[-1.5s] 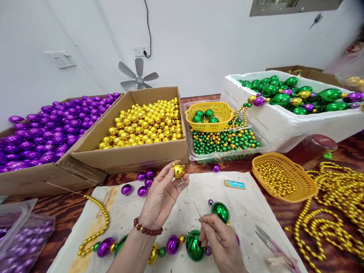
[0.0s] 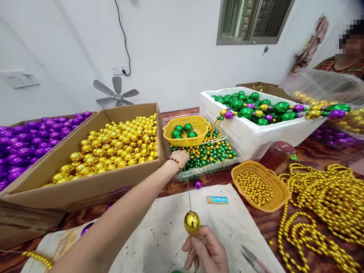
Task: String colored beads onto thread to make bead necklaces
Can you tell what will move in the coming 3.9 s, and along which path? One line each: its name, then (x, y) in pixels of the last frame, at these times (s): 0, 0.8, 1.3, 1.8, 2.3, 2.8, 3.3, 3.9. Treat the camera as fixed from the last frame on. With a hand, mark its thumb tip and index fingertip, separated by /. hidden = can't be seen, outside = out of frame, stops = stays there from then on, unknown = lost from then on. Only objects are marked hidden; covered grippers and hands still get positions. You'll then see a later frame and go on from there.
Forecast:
long beading needle: (189, 195) (171, 204) (168, 206) (162, 205) (160, 209) (157, 216) (155, 217) (155, 200)
medium gold bead: (192, 222) (183, 230) (181, 231) (176, 234) (174, 238) (173, 244) (170, 244) (169, 231)
small green bead: hidden (155, 187) (154, 189) (169, 220) (168, 224) (165, 229) (162, 229) (163, 215)
medium purple bead: (104, 236) (104, 236) (104, 236) (104, 236) (105, 236) (131, 202) (134, 197) (148, 209)
left hand: (194, 157)/(192, 153) (154, 184)/(162, 180) (152, 187)/(160, 183) (146, 220)/(152, 210) (113, 237)/(114, 232) (129, 198)/(138, 189) (131, 194)/(139, 188) (148, 206)/(154, 192)
right hand: (195, 235)/(190, 242) (192, 247)/(186, 252) (189, 248)/(183, 254) (181, 244)/(181, 255) (181, 247)/(180, 258) (181, 254)/(179, 268) (179, 254)/(177, 269) (177, 246)/(173, 253)

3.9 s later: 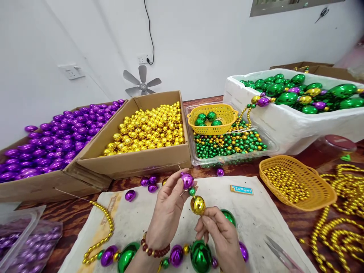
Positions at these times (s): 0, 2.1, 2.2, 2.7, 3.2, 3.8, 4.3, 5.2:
long beading needle: (184, 177) (186, 179) (186, 178) (190, 187) (205, 180) (211, 174) (235, 158) hidden
multicolored bead necklace: (200, 256) (200, 256) (200, 256) (200, 256) (201, 262) (202, 258) outside outside
medium gold bead: (197, 205) (206, 211) (206, 211) (200, 205) (193, 207) (195, 207) (197, 208) hidden
small green bead: (192, 191) (198, 198) (198, 198) (193, 193) hidden hidden hidden hidden
medium purple bead: (187, 180) (192, 187) (191, 187) (188, 182) (196, 189) (201, 197) hidden hidden
small gold bead: hidden (179, 167) (179, 167) (182, 171) (197, 178) hidden hidden hidden
left hand: (182, 179)/(185, 169) (177, 164)/(182, 161) (177, 164)/(182, 162) (180, 170)/(186, 167) (196, 174)/(200, 166) (207, 185)/(211, 188) (217, 186)/(219, 193) (280, 203)/(284, 206)
right hand: (205, 217)/(201, 222) (214, 219)/(213, 232) (215, 219)/(213, 232) (205, 213)/(204, 224) (211, 183)/(206, 182) (217, 163)/(216, 165) (226, 167)/(223, 170) unknown

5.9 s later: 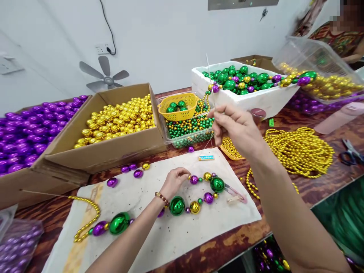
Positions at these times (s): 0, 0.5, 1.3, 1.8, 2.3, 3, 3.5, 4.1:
long beading needle: (209, 77) (207, 99) hidden hidden (184, 161) (168, 169) (169, 170) (171, 173)
multicolored bead necklace: (177, 206) (170, 203) hidden hidden (170, 200) stops
small gold bead: (189, 177) (182, 183) hidden hidden (179, 181) (179, 181) (179, 181) hidden
large green bead: hidden hidden (180, 102) (180, 95) (160, 144) (152, 148) (154, 148) (164, 159)
left hand: (189, 176)/(191, 177) (181, 181)/(184, 184) (183, 103)/(181, 102) (185, 96)/(182, 90) (153, 139)/(161, 135) (144, 144)/(155, 143) (146, 145)/(154, 141) (158, 158)/(162, 147)
right hand: (215, 115)/(209, 117) (207, 122)/(203, 125) unknown

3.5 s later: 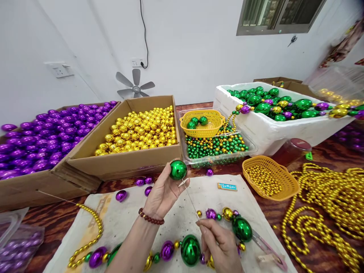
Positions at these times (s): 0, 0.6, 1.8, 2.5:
long beading needle: (191, 199) (193, 204) (196, 182) (195, 179)
large green bead: (178, 170) (191, 189) (203, 201) (203, 201)
left hand: (171, 166)/(179, 161) (185, 186)/(190, 172) (192, 175)/(193, 169) (177, 183)/(181, 175)
right hand: (203, 227)/(195, 227) (199, 210)/(191, 210) (209, 212)/(207, 219) (207, 213)/(206, 220)

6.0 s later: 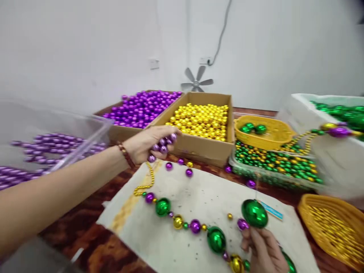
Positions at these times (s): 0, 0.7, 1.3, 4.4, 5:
long beading needle: (257, 190) (258, 193) (255, 191) hidden (229, 192)
large green bead: (254, 213) (259, 215) (256, 215) hidden (234, 213)
handful of small lilac beads: (163, 145) (206, 166) (228, 178) (239, 173) (236, 173)
left hand: (177, 134)/(180, 138) (228, 180)/(228, 175) (229, 183)/(228, 173) (230, 168)/(233, 170) (224, 170)/(226, 168)
right hand: (256, 234)/(260, 236) (258, 229)/(256, 233) (252, 228)/(252, 232) unknown

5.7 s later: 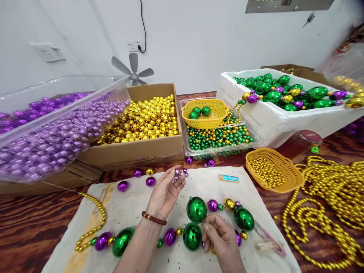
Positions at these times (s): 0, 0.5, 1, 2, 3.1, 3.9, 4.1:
long beading needle: (185, 189) (183, 187) (184, 175) (189, 175) (179, 182) (182, 182) (182, 181)
large green bead: (196, 209) (193, 206) (193, 199) (197, 199) (191, 209) (189, 198) (189, 198)
small lilac bead: (177, 172) (177, 175) (187, 184) (192, 183) (184, 192) (183, 185) (184, 184)
medium gold bead: (150, 171) (150, 171) (150, 171) hidden (170, 167) (176, 176) (178, 174)
left hand: (176, 171)/(178, 167) (175, 174)/(177, 168) (186, 184)/(190, 179) unknown
right hand: (205, 221)/(204, 231) (199, 216)/(200, 226) (196, 211)/(196, 217) (204, 210)/(202, 219) (199, 220)/(199, 230) (194, 208)/(194, 215) (195, 208)/(195, 214)

